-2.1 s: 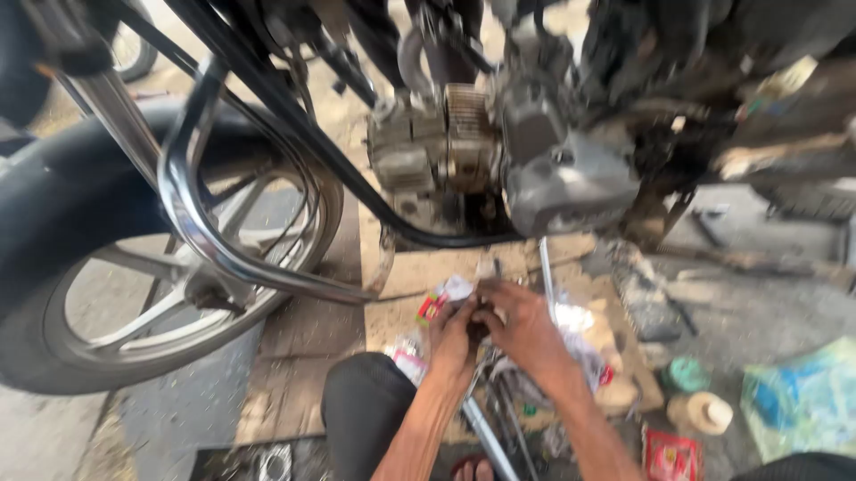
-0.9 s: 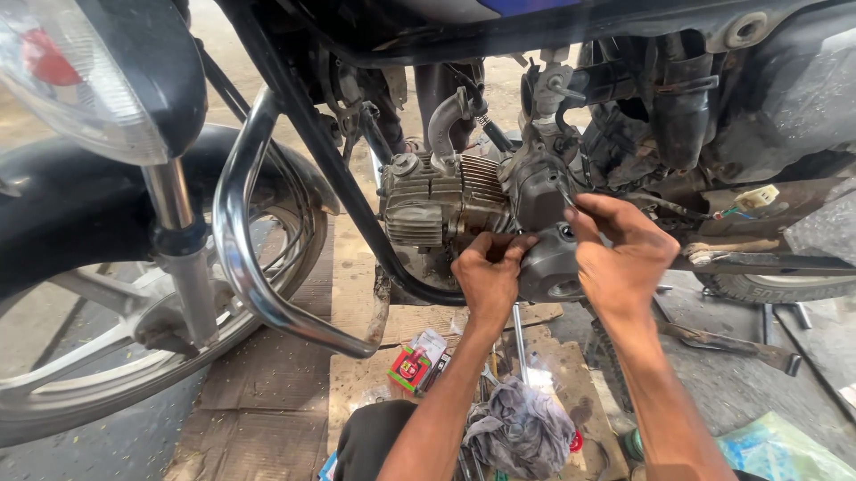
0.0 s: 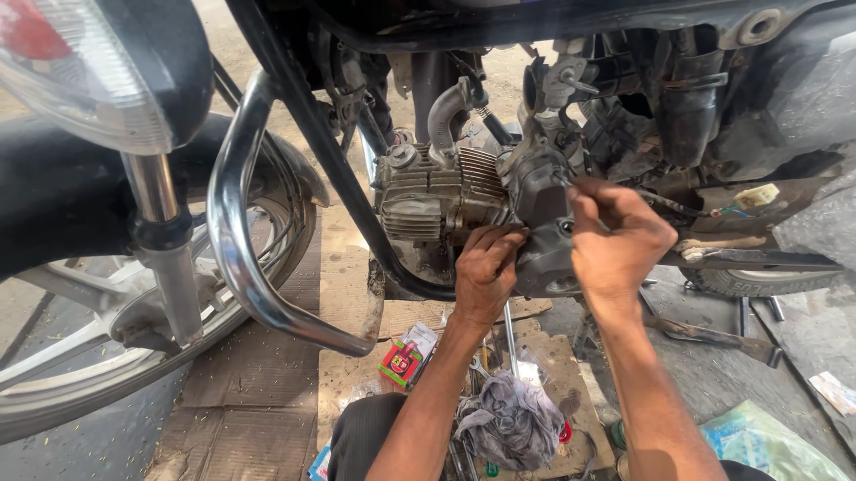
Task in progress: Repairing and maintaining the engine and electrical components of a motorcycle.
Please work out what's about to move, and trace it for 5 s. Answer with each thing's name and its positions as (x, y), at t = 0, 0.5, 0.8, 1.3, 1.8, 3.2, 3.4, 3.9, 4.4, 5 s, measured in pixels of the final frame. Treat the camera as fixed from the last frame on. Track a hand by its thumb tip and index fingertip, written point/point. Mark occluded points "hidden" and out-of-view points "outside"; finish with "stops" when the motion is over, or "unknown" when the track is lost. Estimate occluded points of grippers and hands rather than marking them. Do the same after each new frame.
grey cloth rag: (512, 421) (512, 421) (512, 421) (512, 421) (512, 421) (512, 421) (496, 411) (485, 344) (443, 346) (446, 363)
T-handle socket wrench with ribbed shaft: (468, 468) (468, 468) (468, 468) (468, 468) (468, 468) (468, 468) (468, 468) (468, 468) (468, 468) (493, 417)
steel bolt: (564, 179) (552, 168) (550, 174) (551, 167) (551, 167) hidden hidden hidden hidden hidden
steel bolt: hidden hidden hidden (531, 243) (570, 182) hidden hidden hidden hidden hidden
left hand: (515, 246)/(524, 231) (516, 245)/(519, 226) (516, 239)/(514, 222) (525, 251)/(526, 235) (506, 257)/(496, 226) (465, 270)/(457, 251) (472, 277)/(471, 263) (479, 357)/(481, 339) (428, 355)/(424, 337) (467, 337)/(454, 311)
right hand: (575, 192)/(581, 179) (555, 173)/(563, 182) (551, 186)/(565, 182) (545, 248)/(550, 233) (577, 188)/(589, 187) (553, 222)/(544, 227) (487, 383)/(502, 369) (506, 349)/(509, 352) (476, 423)/(466, 406) (516, 440)/(520, 432)

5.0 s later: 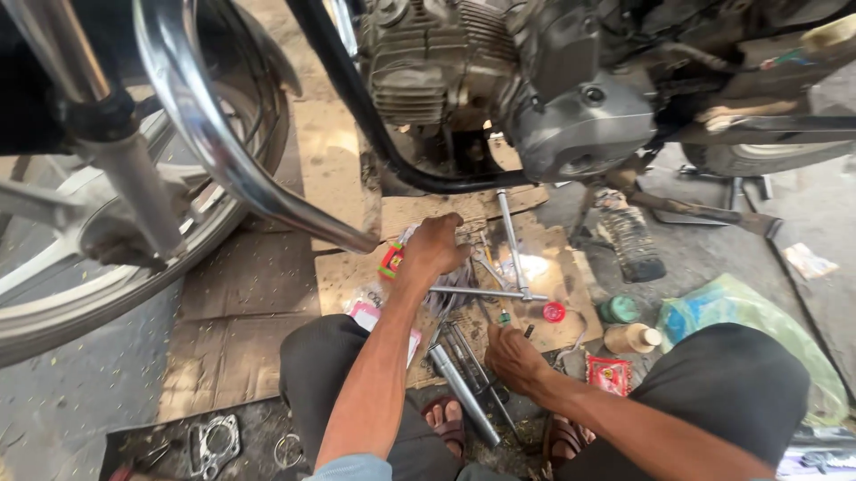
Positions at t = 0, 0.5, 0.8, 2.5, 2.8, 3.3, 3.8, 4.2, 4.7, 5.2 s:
T-handle socket wrench with ribbed shaft: (492, 327) (564, 307) (551, 269) (531, 277) (487, 270) (504, 268) (539, 269) (547, 267) (531, 234) (554, 237)
left hand: (469, 249)/(456, 223) (563, 271)/(544, 294) (577, 252)/(580, 255) (577, 321)/(580, 316) (585, 315)/(584, 308) (587, 311)/(587, 307) (593, 313)/(594, 305) stops
right hand: (511, 352)/(515, 345) (611, 355)/(632, 360) (588, 344)/(603, 327) (659, 414)/(617, 426) (604, 393)/(596, 417) (606, 401)/(607, 415) (632, 421)/(611, 436) (611, 443)/(613, 448) unknown

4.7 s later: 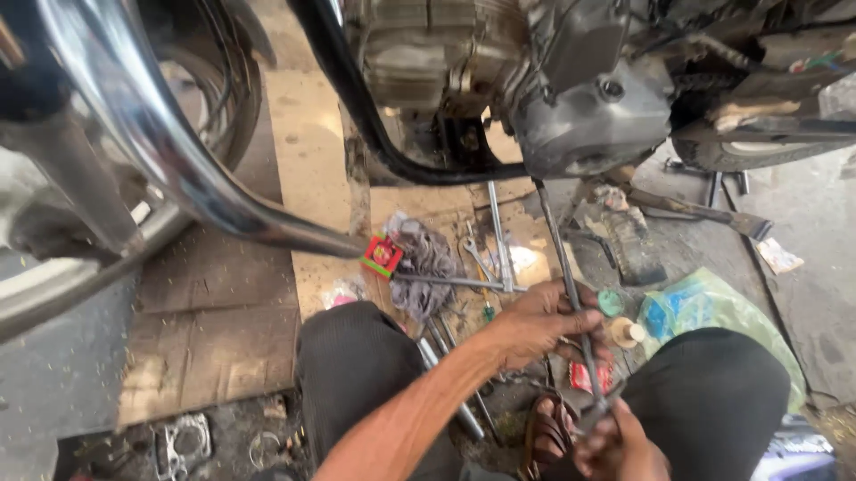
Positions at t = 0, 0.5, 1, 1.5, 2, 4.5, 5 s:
T-handle socket wrench with ribbed shaft: (571, 291) (574, 293) (565, 296) (562, 299) (570, 305) (809, 318) (822, 321)
left hand: (594, 316)/(594, 306) (597, 317)/(596, 309) (590, 320)/(587, 308) (590, 320)/(586, 310) (593, 324)/(590, 312) (840, 370)/outside outside/(854, 383)

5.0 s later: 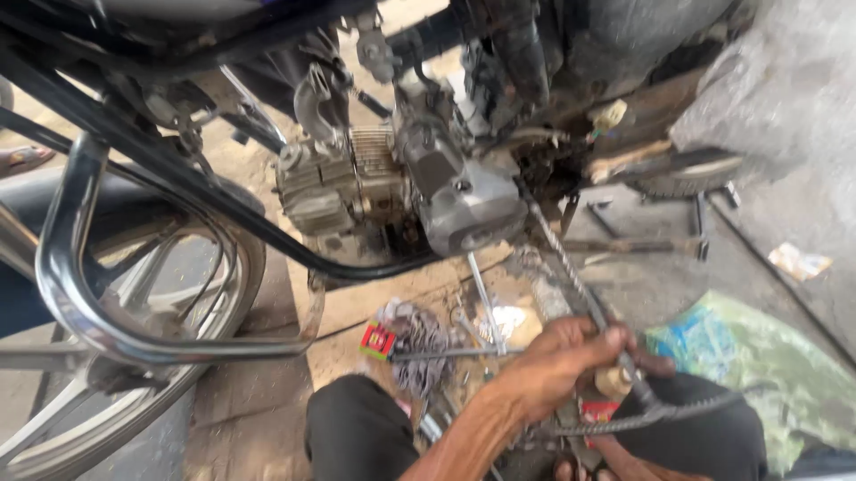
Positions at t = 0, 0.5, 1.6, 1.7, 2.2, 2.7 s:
left hand: (619, 330)/(632, 350) (619, 321)/(634, 336) (608, 308)/(619, 316) (606, 310)/(616, 316) (587, 292)/(607, 312) (589, 293)/(618, 308)

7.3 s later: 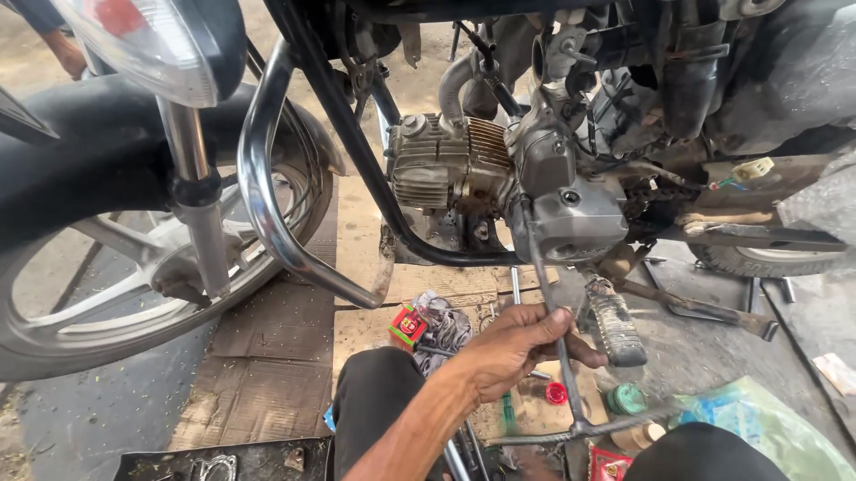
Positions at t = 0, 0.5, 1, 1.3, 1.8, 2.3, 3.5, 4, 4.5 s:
T-handle socket wrench with ribbed shaft: (552, 314) (557, 312) (558, 313) (551, 301) (613, 282) (635, 281) (646, 277) (641, 271) (629, 287)
left hand: (565, 308)/(577, 337) (565, 307)/(575, 332) (571, 307)/(584, 323) (561, 308)/(576, 314) (626, 291)/(636, 260) (646, 286)/(665, 266) (662, 316)/(680, 317) (668, 323)/(676, 342) (657, 303)/(667, 329)

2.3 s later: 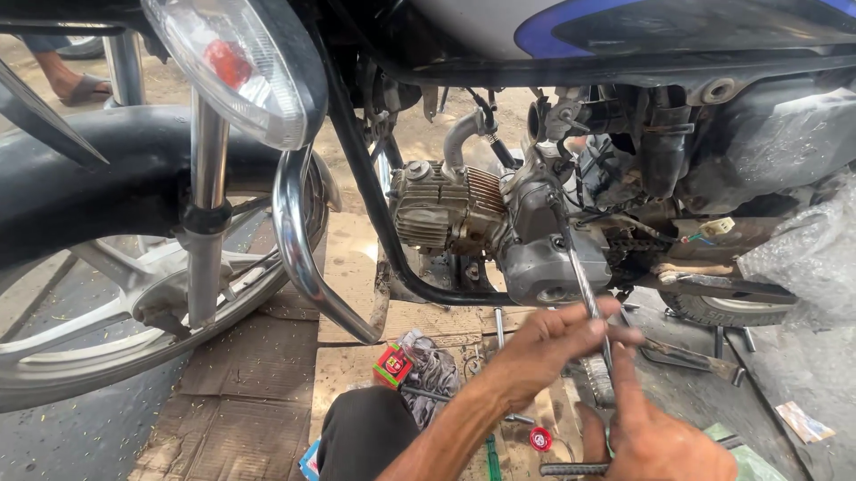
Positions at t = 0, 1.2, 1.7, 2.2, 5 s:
T-handle socket wrench with ribbed shaft: (598, 327) (607, 324) (602, 318) (595, 333) (587, 345)
left hand: (606, 332)/(623, 314) (621, 360)/(637, 362) (627, 367)/(635, 385) (617, 348)/(626, 372) (595, 329)/(613, 346)

